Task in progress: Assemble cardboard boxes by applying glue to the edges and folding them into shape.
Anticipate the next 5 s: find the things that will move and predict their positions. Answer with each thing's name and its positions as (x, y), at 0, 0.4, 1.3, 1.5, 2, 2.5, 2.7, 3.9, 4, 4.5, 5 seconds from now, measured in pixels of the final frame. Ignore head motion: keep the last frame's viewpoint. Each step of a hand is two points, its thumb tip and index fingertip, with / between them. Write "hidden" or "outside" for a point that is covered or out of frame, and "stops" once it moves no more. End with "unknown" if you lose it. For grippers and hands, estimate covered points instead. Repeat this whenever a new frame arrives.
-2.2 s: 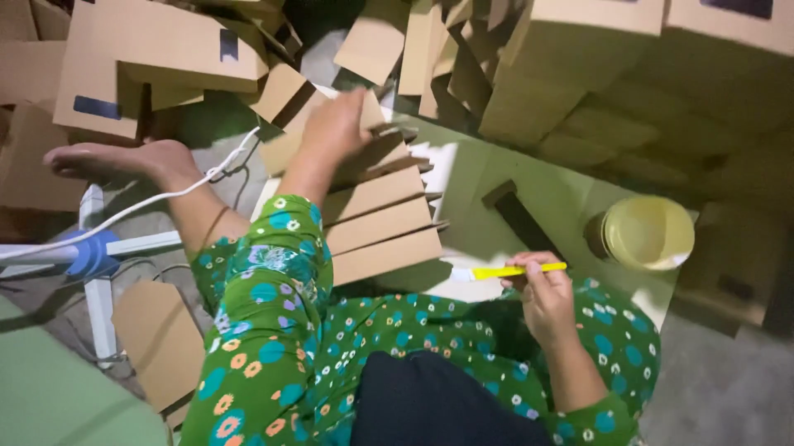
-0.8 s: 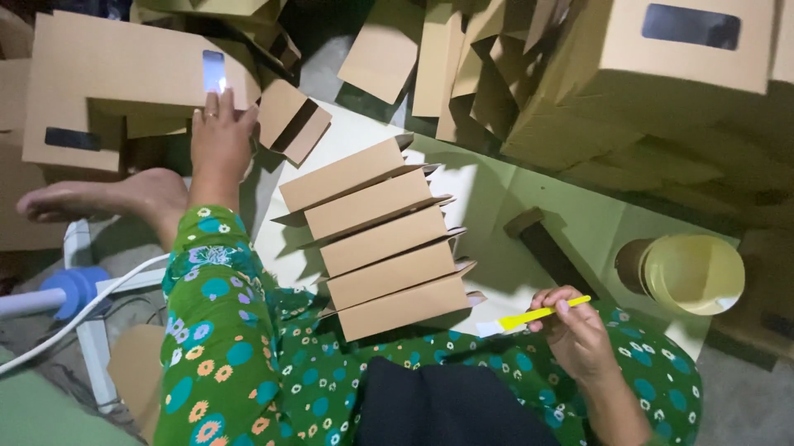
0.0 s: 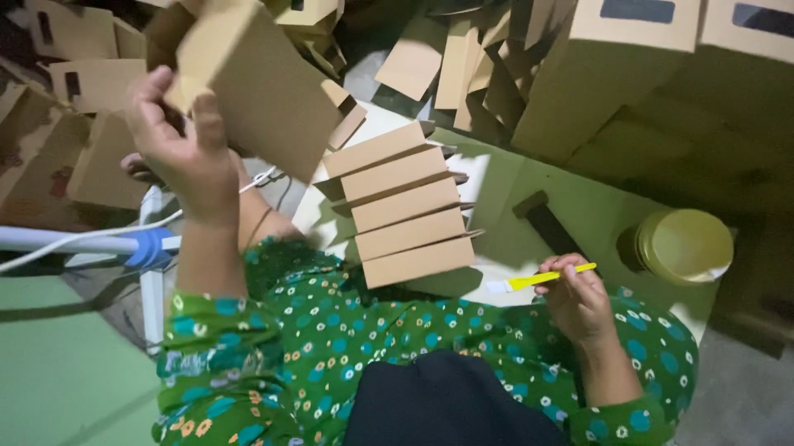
yellow glue brush: (541, 278) (678, 331) (736, 242) (739, 236) (784, 250) (564, 378) (528, 381) (480, 399) (476, 393) (471, 376) (493, 351)
cardboard box with window: (254, 87) (419, 329) (469, 352) (466, 349) (462, 373) (448, 417) outside outside outside (423, 407) (422, 390)
left hand: (201, 93)/(167, 74) (374, 314)/(371, 275) (438, 330)/(442, 293) (443, 344)/(433, 291) (442, 401)/(429, 316) outside/(413, 363) outside/(401, 401) (445, 411)/(449, 404) (442, 405)/(443, 401) (429, 340)/(435, 340) (417, 385)/(427, 380)
right hand: (567, 267)/(557, 270) (726, 334)/(714, 331) (727, 245)/(738, 254) (727, 230)/(737, 241) (759, 277)/(765, 271) (571, 405)/(550, 392) (527, 416)/(507, 392) (459, 410)/(457, 409) (458, 406)/(454, 405) (463, 405)/(459, 406) (477, 376)/(473, 376)

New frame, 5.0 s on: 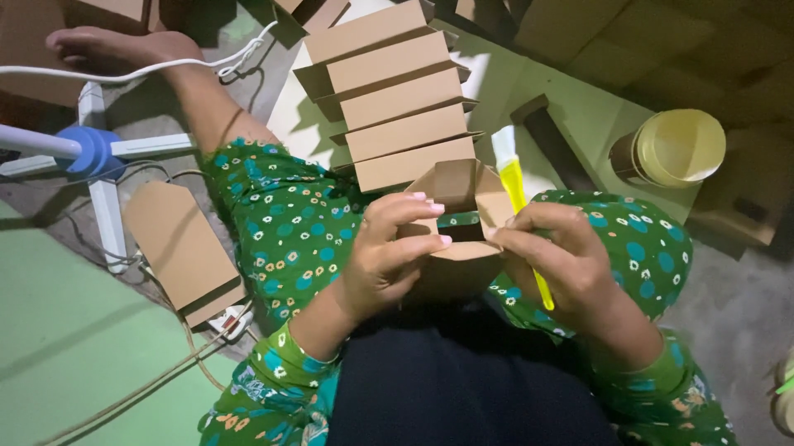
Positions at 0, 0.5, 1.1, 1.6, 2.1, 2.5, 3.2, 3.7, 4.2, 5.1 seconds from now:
yellow glue brush: (521, 211) (613, 234) (649, 280) (613, 257) (594, 237) (634, 237) (593, 239) (603, 258) (595, 254) (599, 253)
cardboard box with window: (457, 233) (447, 221) (424, 281) (430, 287) (435, 287) stops
left hand: (436, 251)/(448, 244) (421, 237)/(412, 180) (415, 287)/(445, 226) (430, 292)/(459, 232) (433, 292)/(463, 234) (430, 286)/(455, 227) (432, 290)/(460, 226) (428, 287)/(455, 226) stops
right hand: (500, 240)/(498, 238) (583, 263)/(599, 260) (665, 305)/(650, 292) (618, 261)/(601, 253) (606, 236)/(588, 226) (645, 233)/(635, 231) (597, 227)/(603, 224) (611, 247)/(616, 243) (600, 248)/(596, 245) (609, 254)/(606, 241)

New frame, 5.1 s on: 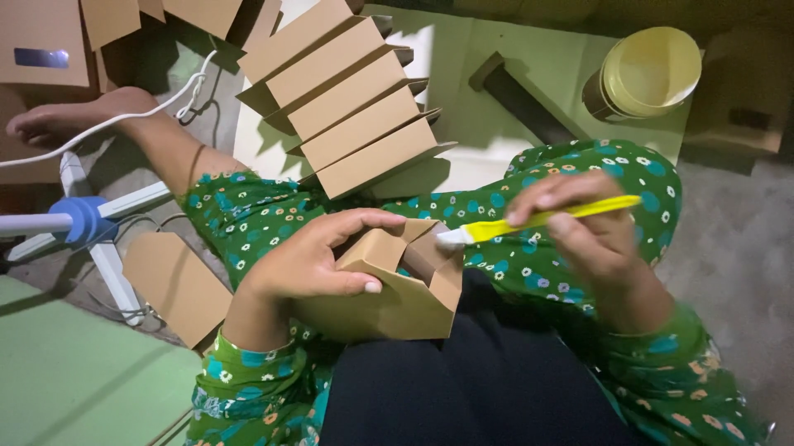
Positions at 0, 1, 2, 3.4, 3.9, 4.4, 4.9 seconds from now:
yellow glue brush: (540, 219) (701, 42) (527, 212) (526, 173) (537, 188) (499, 237) (492, 234)
cardboard box with window: (390, 284) (403, 252) (409, 253) (395, 229) (386, 237) (396, 240) (411, 253)
left hand: (380, 285)/(401, 223) (401, 247)/(407, 197) (403, 271)/(408, 206) (358, 268)/(339, 181) (353, 272)/(334, 188) (378, 274)/(364, 198) (414, 281)/(410, 207)
right hand: (552, 217)/(543, 206) (701, 56)/(714, 77) (542, 228)/(519, 218) (567, 171)/(555, 166) (567, 188)/(555, 184) (508, 266)/(491, 243) (503, 258)/(487, 242)

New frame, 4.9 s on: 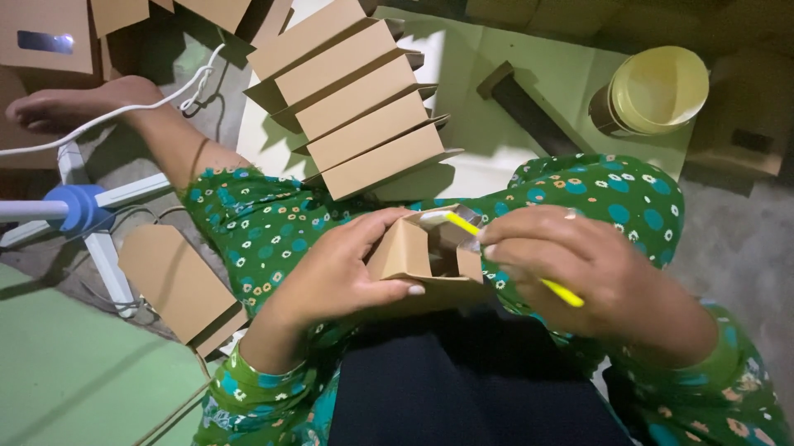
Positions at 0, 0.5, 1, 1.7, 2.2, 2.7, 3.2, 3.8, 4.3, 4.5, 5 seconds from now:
yellow glue brush: (501, 250) (498, 259) (551, 180) (476, 276) (526, 299) (513, 305) (506, 292) (488, 293) (517, 270) (461, 292) (490, 280)
cardboard box with window: (416, 263) (421, 275) (417, 285) (411, 270) (391, 270) (389, 270) (390, 271) (392, 272) (309, 232) (295, 226) (303, 217)
left hand: (418, 292)/(416, 216) (423, 301)/(424, 226) (410, 302)/(419, 231) (416, 283)/(412, 218) (376, 291)/(376, 221) (365, 296)/(365, 221) (368, 295)/(366, 219) (377, 293)/(377, 220) (350, 289)/(339, 262) (347, 287)/(351, 274) (363, 276)/(360, 277)
right hand: (511, 274)/(495, 258) (510, 267)/(490, 260) (571, 178)/(554, 178) (484, 296)/(473, 279) (534, 315)/(516, 305) (528, 326)/(503, 309) (511, 313)/(494, 291) (505, 317)/(480, 293) (530, 275)/(517, 270) (471, 295)/(457, 286) (485, 285)/(473, 281)

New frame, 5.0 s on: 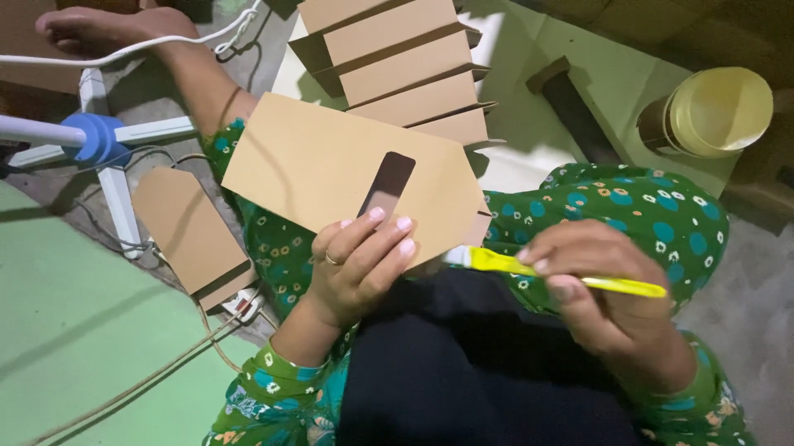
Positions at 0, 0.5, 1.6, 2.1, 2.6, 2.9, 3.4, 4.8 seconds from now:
yellow glue brush: (555, 273) (545, 255) (522, 245) (563, 255) (572, 216) (562, 220) (616, 205) (577, 228)
cardboard box with window: (357, 177) (357, 173) (357, 166) (355, 170) (369, 183) (371, 183) (392, 182) (374, 184)
left hand: (408, 249)/(408, 249) (405, 240)/(408, 238) (410, 231)/(402, 214) (407, 246)/(390, 228) (395, 268)/(393, 260) (394, 269)/(396, 260) (401, 266)/(395, 249) (394, 264)/(396, 263)
right hand: (548, 276)/(534, 271) (543, 264)/(531, 256) (538, 257)/(525, 253) (571, 267)/(556, 263) (574, 220)/(559, 215) (559, 225)/(547, 220) (620, 199)/(609, 197) (583, 232)/(571, 228)

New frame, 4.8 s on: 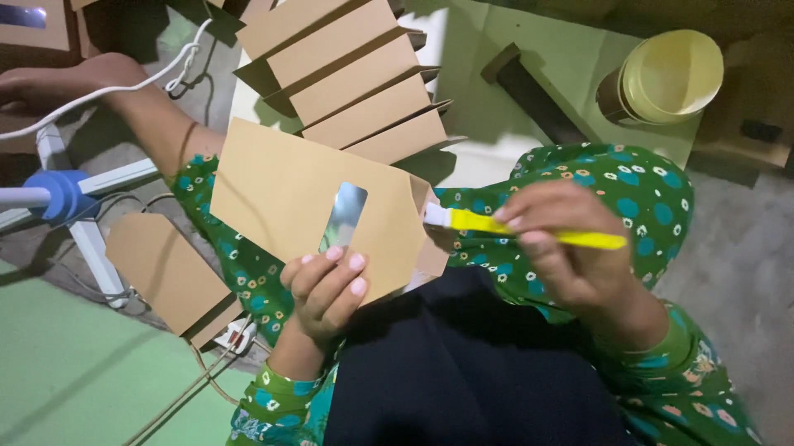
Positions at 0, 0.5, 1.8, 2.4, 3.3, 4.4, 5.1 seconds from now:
yellow glue brush: (524, 228) (516, 232) (503, 238) (531, 208) (503, 214) (510, 134) (731, 68)
cardboard box with window: (325, 208) (320, 216) (314, 221) (316, 216) (295, 211) outside outside
left hand: (358, 284)/(360, 284) (353, 290)/(353, 291) (356, 306)/(358, 304) (350, 300)/(354, 299) (357, 301)/(362, 292) outside (384, 70)/(386, 17)
right hand: (529, 231)/(517, 229) (511, 255)/(501, 242) (506, 240)/(492, 239) (570, 200)/(556, 200) (495, 210)/(482, 211) (522, 110)/(512, 125) (710, 94)/(702, 78)

